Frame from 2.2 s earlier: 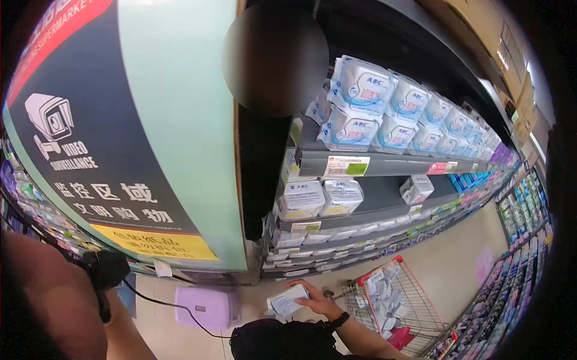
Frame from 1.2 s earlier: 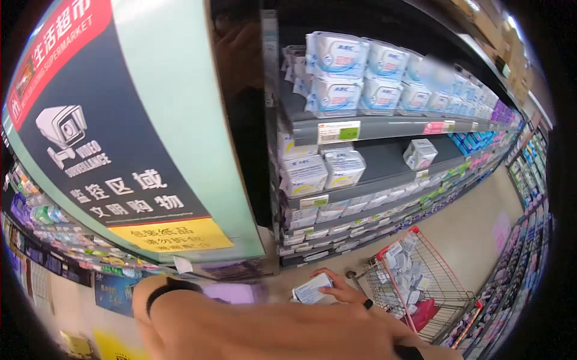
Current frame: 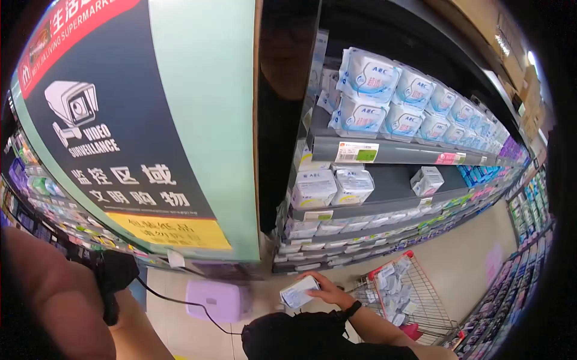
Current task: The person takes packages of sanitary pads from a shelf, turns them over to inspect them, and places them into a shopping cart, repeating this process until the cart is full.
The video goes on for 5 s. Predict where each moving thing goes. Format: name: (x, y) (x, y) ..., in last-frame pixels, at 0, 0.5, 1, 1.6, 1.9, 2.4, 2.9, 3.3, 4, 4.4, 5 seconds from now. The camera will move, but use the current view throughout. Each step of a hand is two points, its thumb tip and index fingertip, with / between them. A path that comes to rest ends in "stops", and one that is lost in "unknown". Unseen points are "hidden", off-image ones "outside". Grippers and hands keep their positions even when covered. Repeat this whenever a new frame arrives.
white and yellow sanitary pad pack: (299, 292) (316, 284) (338, 286) (388, 305) (415, 308) (423, 308) (425, 306) (427, 306) hidden hidden hidden
left hand: (97, 325)/(83, 303) (262, 289)/(255, 285) (321, 298)/(322, 279) (375, 314)/(385, 286) (402, 307)/(410, 288) unknown
right hand: (306, 293)/(300, 278) (325, 284)/(318, 270) (342, 298)/(353, 273) (381, 319)/(390, 297) (411, 319)/(419, 303) (430, 312)/(422, 304) (428, 309)/(425, 303) (425, 319)/(419, 315) (422, 292)/(414, 291) (411, 238)/(402, 235) (328, 173)/(334, 151)

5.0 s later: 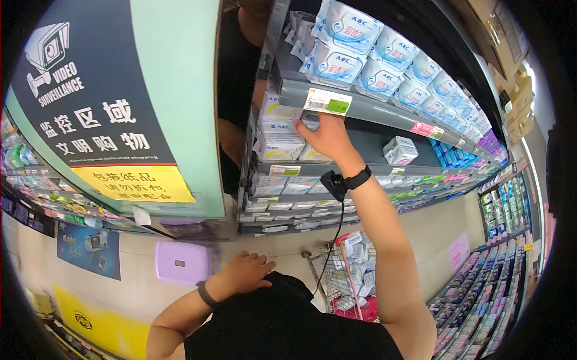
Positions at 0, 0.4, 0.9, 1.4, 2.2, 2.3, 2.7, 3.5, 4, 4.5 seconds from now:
white and yellow sanitary pad pack: (311, 121) (290, 115) (311, 198) (340, 253) (384, 292) (387, 297) (385, 327) (393, 329) (396, 286) (392, 274)
left hand: (269, 285)/(273, 265) (263, 283)/(264, 265) (266, 280)/(267, 267) (321, 281)/(304, 269) (376, 294)/(366, 285) (381, 302)/(371, 295) (380, 337)/(391, 314) (397, 327)/(391, 322) (390, 278)/(390, 273) (385, 264)/(385, 266)
right hand: (297, 125)/(306, 104) (296, 129)/(308, 109) (310, 208)/(345, 194) (354, 260)/(353, 248) (396, 298)/(394, 288) (396, 303)/(394, 294) (393, 326)/(388, 322) (385, 342)/(394, 335) (394, 304)/(412, 295) (391, 287)/(412, 281)

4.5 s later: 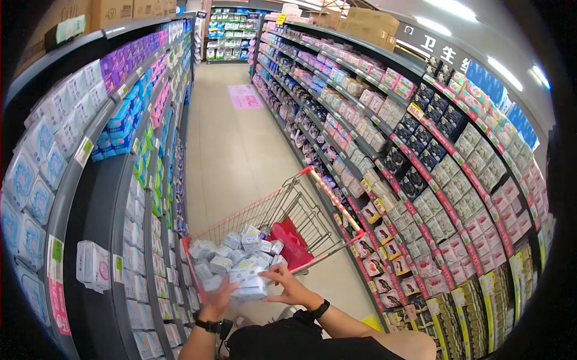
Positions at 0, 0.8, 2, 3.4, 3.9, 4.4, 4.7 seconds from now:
white and yellow sanitary pad pack: (248, 283) (233, 288) (246, 258) hidden hidden hidden hidden
left hand: (234, 283)/(237, 273) (210, 286)/(217, 281) (253, 277)/(247, 277) outside outside outside outside
right hand: (265, 299)/(261, 272) (247, 290)/(238, 273) (255, 248)/(249, 262) unknown

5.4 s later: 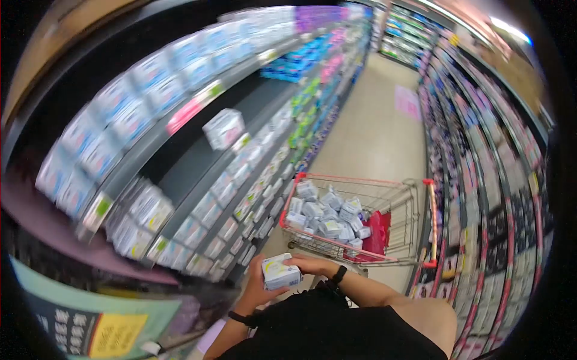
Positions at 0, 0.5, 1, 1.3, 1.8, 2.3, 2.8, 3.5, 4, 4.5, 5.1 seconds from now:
white and yellow sanitary pad pack: (280, 272) (336, 227) (357, 221) (361, 217) (357, 216) (348, 213) (320, 199) (323, 191) (326, 196) (324, 196) (345, 210)
left hand: (286, 286)/(266, 258) (336, 225)/(330, 220) (363, 221)/(350, 210) (358, 213)/(349, 206) (356, 210)/(348, 202) (351, 223)/(343, 212) (321, 206)/(314, 197) (323, 198)/(323, 179) (319, 202)/(323, 191) (313, 199)/(316, 196) (339, 209)/(333, 222)
right hand: (286, 257)/(280, 260) (353, 224)/(347, 214) (373, 217)/(365, 215) (376, 219)/(372, 205) (371, 214)/(366, 204) (359, 215)/(356, 208) (334, 212)/(336, 182) (340, 195)/(344, 184) (335, 203)/(345, 189) (332, 204)/(338, 185) (356, 221)/(355, 197)

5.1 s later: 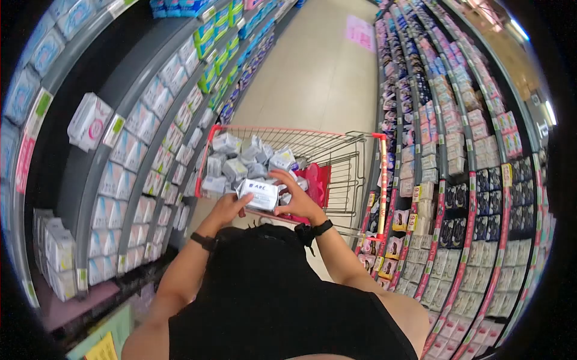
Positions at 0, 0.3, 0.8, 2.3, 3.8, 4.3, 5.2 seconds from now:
white and yellow sanitary pad pack: (259, 195) (275, 185) (247, 181) hidden hidden hidden hidden
white and yellow sanitary pad pack: (61, 249) (61, 249) (61, 249) (59, 250) (171, 274) (168, 265) (166, 274)
left hand: (250, 195)/(247, 206) (249, 196)/(265, 209) (257, 226)/(269, 222) (139, 323)/(143, 311) (171, 293)/(151, 272) (167, 294)/(147, 267) (168, 287)/(150, 268)
right hand: (272, 214)/(271, 177) (286, 196)/(289, 172) (285, 180)/(272, 196) (67, 280)/(56, 268) (182, 294)/(171, 264) (174, 277)/(165, 248) (166, 287)/(157, 263)

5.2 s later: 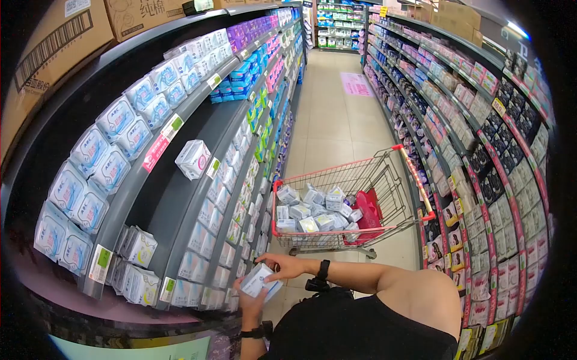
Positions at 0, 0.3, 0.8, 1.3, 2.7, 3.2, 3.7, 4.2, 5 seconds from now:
white and yellow sanitary pad pack: (261, 283) (264, 278) (263, 279) (281, 263) (322, 213) (330, 199) (340, 198) (336, 199) (338, 193)
left hand: (266, 288)/(245, 277) (273, 287)/(248, 273) (271, 284)/(250, 271) (290, 271)/(275, 258) (317, 215)/(304, 214) (337, 211)/(315, 198) (345, 210)/(322, 195) (344, 206)/(328, 201) (342, 205)/(326, 194)
right hand: (266, 281)/(257, 263) (270, 271)/(257, 257) (276, 278)/(266, 261) (294, 266)/(287, 248) (336, 209)/(322, 198) (348, 202)/(332, 185) (355, 201)/(343, 183) (352, 195)/(341, 190) (347, 182)/(339, 190)

